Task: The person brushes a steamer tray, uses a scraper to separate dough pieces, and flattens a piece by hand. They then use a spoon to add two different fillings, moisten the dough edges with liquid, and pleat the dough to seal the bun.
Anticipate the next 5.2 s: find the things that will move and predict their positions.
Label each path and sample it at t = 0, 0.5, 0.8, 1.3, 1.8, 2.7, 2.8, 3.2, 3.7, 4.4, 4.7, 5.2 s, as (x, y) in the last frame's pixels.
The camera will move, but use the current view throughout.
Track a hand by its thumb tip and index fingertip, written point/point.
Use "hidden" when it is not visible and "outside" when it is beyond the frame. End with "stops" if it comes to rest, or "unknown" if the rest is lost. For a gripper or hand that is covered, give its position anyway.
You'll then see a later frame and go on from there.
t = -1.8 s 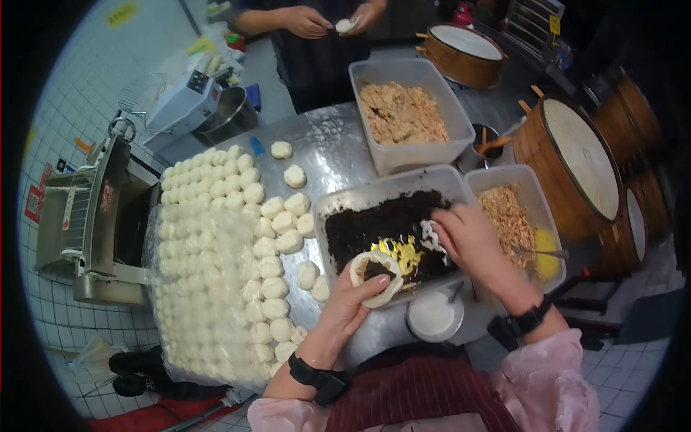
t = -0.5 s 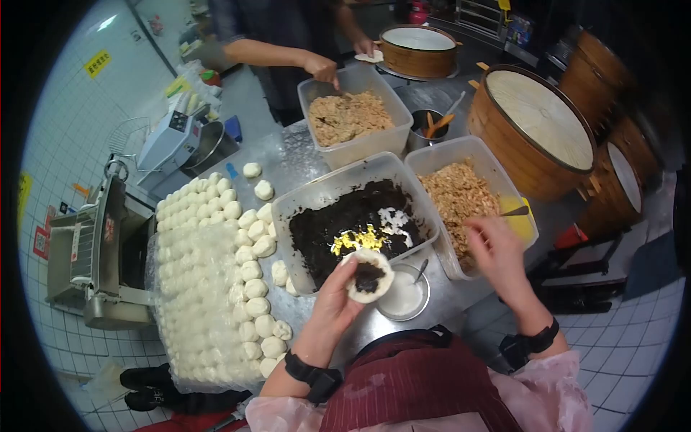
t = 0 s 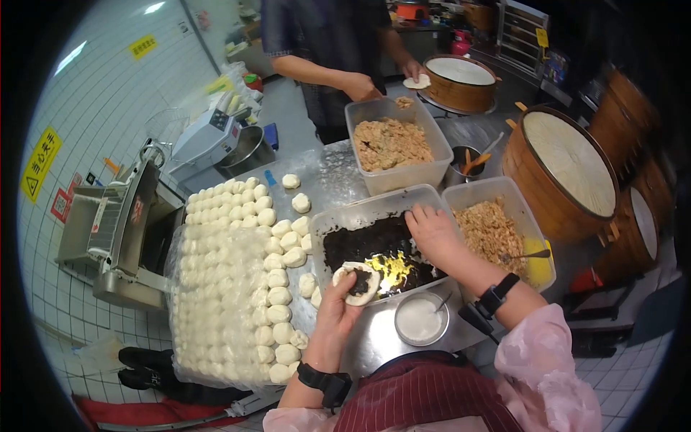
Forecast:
dough wrapper with dark filling (bun): (356, 283) (349, 258) (352, 256) (358, 262) (349, 272) (380, 287) (379, 288) (368, 329) (390, 337) (395, 333) (404, 333) (405, 333)
small metal spoon: (442, 303) (442, 303) (442, 303) (442, 303) (442, 303) (442, 304) (442, 304) (442, 304) (438, 322) (431, 322) (426, 326) (432, 324)
spoon coated in dark paste: hidden (396, 252) (379, 251) (401, 221) (403, 211) hidden hidden hidden hidden hidden hidden hidden
left hand: (350, 273)/(355, 264) (344, 251)/(345, 244) (351, 250)/(347, 244) (354, 257)/(354, 247) (332, 257)/(348, 250) (365, 271)/(379, 264) (369, 275)/(379, 266) (365, 324)/(372, 309) (382, 322)/(393, 320) (386, 317)/(398, 315) (395, 312)/(411, 315) (400, 317)/(414, 315)
right hand: (418, 233)/(414, 220) (415, 256)/(419, 256) (405, 270)/(406, 266) (425, 241)/(424, 240) (424, 225)/(425, 226) (405, 290)/(392, 270) (406, 298)/(391, 278) (447, 320)/(442, 305) (456, 329)/(457, 325) (445, 326)/(442, 327) (448, 331)/(444, 330) (448, 327)/(447, 321)

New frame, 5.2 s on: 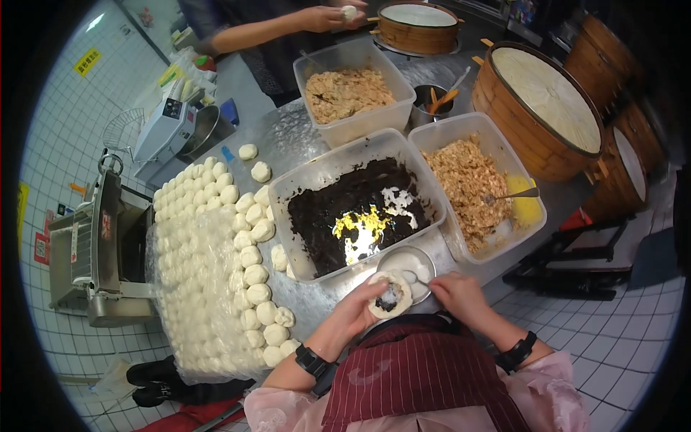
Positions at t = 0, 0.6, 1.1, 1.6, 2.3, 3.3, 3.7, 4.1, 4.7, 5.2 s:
dough wrapper with dark filling (bun): (389, 295) (353, 262) (355, 262) (350, 243) (357, 251) (357, 244) (352, 239) (347, 245) (346, 241) (340, 242)
left hand: (380, 279)/(395, 274) (357, 254)/(356, 239) (364, 256)/(364, 242) (342, 239)/(357, 227) (354, 243)/(363, 236) (352, 245)/(359, 223) (348, 241)/(356, 218) (330, 224)/(358, 222) (309, 212)/(356, 222) (304, 208)/(353, 219)
right hand: (435, 283)/(434, 276) (374, 253)/(375, 245) (364, 245)/(364, 235) (368, 233)/(369, 225) (362, 243)/(364, 231) (362, 235)/(362, 225) (360, 233)/(359, 223) (357, 237)/(356, 227) stops

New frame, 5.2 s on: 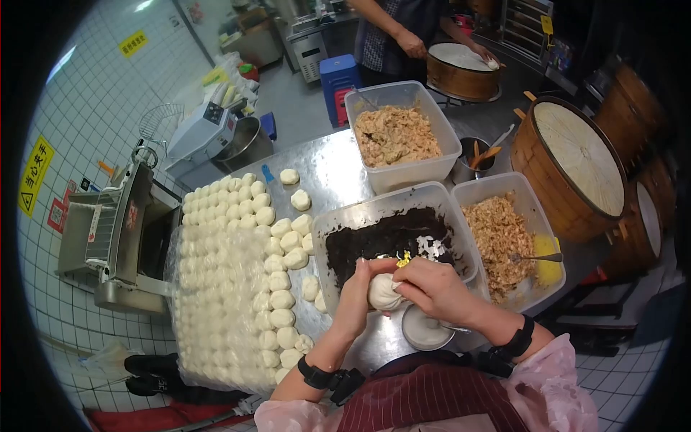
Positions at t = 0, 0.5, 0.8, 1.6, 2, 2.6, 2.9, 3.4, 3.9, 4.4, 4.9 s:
dough wrapper with dark filling (bun): (384, 292) (378, 308) (363, 317) (313, 309) (312, 308) (319, 299) (369, 289) (556, 132) (552, 133) stops
white dough piece: (311, 286) (311, 286) (311, 286) (311, 286) (311, 286) (311, 286) (311, 286) (311, 286) (311, 286) (311, 286) (294, 302)
left hand: (355, 256)/(397, 271) (363, 261)/(390, 296) (349, 271)/(381, 305) (284, 281)/(324, 295) (286, 281)/(324, 294) (288, 274)/(327, 275) (328, 257)/(372, 250) (450, 219)/(469, 221) (367, 266)/(374, 260) (304, 323)/(299, 317) (294, 305)/(284, 304)
right hand: (400, 293)/(396, 282) (398, 307)/(387, 299) (383, 322)/(379, 318) (338, 269)/(334, 265) (330, 270)/(325, 269) (346, 322)/(327, 306) (380, 316)/(360, 266) (550, 143)/(549, 127) (551, 130)/(552, 116) (488, 202)/(479, 179) (301, 344)/(296, 322)

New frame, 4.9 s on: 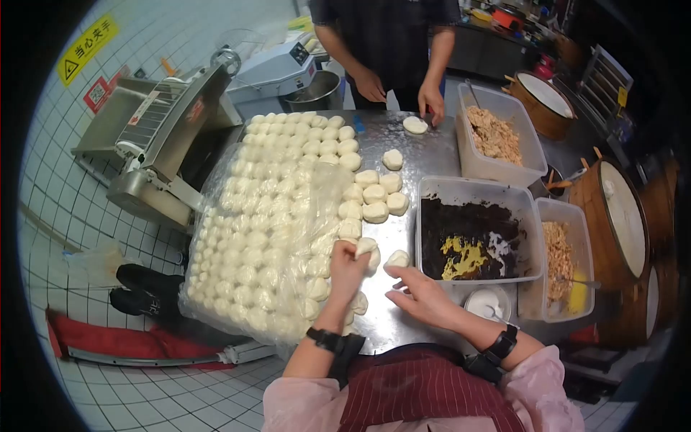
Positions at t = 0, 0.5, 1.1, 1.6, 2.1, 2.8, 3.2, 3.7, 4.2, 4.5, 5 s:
white dough piece: (367, 254) (396, 316) (402, 303) (405, 306) (415, 320) (545, 270) (546, 268) (550, 248) (544, 244) stops
metal fork: (580, 282) (580, 282) (580, 282) (580, 282) (580, 282) (588, 265) (568, 257) (591, 267) (575, 252) (569, 254) (580, 260)
left hand: (370, 257)/(359, 252) (395, 319)/(391, 308) (394, 302)/(392, 306) (404, 286)/(401, 291) (400, 282)/(420, 294) (553, 257)/(552, 259) (554, 255)/(551, 257) (559, 235)/(556, 236) (553, 248)/(547, 232) (554, 249)/(548, 232) (559, 247)/(552, 233)
right hand: (389, 296)/(388, 271) (398, 306)/(399, 300) (407, 329)/(406, 301) (417, 321)/(413, 308) (441, 313)/(439, 303) (590, 279)/(589, 282) (574, 274)/(573, 274) (598, 276)/(593, 276) (579, 270)/(579, 270) (578, 268)/(577, 270) (590, 275)/(586, 274)

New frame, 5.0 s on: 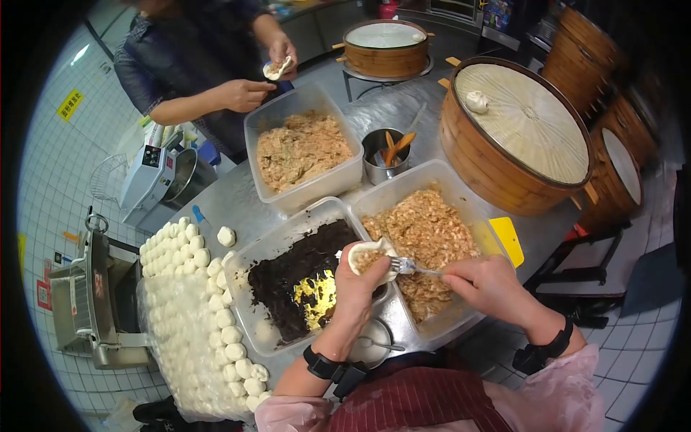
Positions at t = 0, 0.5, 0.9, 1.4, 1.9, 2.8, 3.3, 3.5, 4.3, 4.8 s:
white dough piece: (373, 260) (306, 302) (246, 340) (240, 332) (233, 312) (244, 314) (252, 321) (259, 337) (328, 367) (343, 364)
small metal spoon: (380, 345) (380, 345) (380, 345) (380, 345) (380, 345) (380, 345) (380, 345) (380, 345) (372, 343) (365, 358)
metal fork: (421, 269) (442, 263) (455, 258) stops
left hand: (388, 260)/(375, 244) (314, 303)/(302, 287) (248, 339)/(243, 324) (225, 326)/(233, 317) (238, 316)/(234, 299) (249, 312)/(243, 298) (250, 322)/(250, 304) (241, 331)/(262, 317) (315, 350)/(333, 351) (326, 344)/(348, 343)
right hand: (451, 280)/(449, 276) (452, 257)/(455, 258) (311, 268)/(312, 258) (300, 268)/(305, 267) (271, 304)/(277, 310) (268, 312)/(275, 314) (312, 262)/(316, 260) (297, 288)/(304, 280) (379, 353)/(380, 349) (380, 366)/(380, 363)

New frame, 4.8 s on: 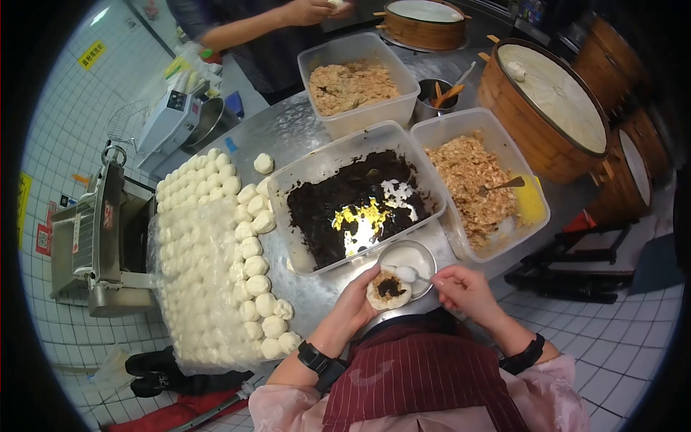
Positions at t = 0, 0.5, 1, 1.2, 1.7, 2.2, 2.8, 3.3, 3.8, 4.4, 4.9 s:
white dough piece: (389, 289) (397, 285) (366, 274) (357, 267) (359, 260) (363, 268) (357, 257) (354, 251) (354, 242) stops
left hand: (375, 265)/(395, 267) (385, 264)/(404, 267) (366, 266)/(375, 254) (358, 257)/(366, 244) (362, 246)/(365, 233) (370, 255)/(376, 247) (352, 242)/(366, 233) (346, 237)/(361, 229) (347, 237)/(358, 225) (349, 241)/(359, 227) (352, 242)/(363, 222)
right hand: (437, 282)/(435, 282) (437, 287)/(434, 280) (406, 263)/(407, 255) (382, 258)/(384, 250) (370, 248)/(368, 234) (370, 253)/(368, 238) (371, 243)/(370, 230) (371, 243)/(372, 229) (370, 240)/(371, 230) (366, 240)/(366, 227) (366, 233)/(366, 223)

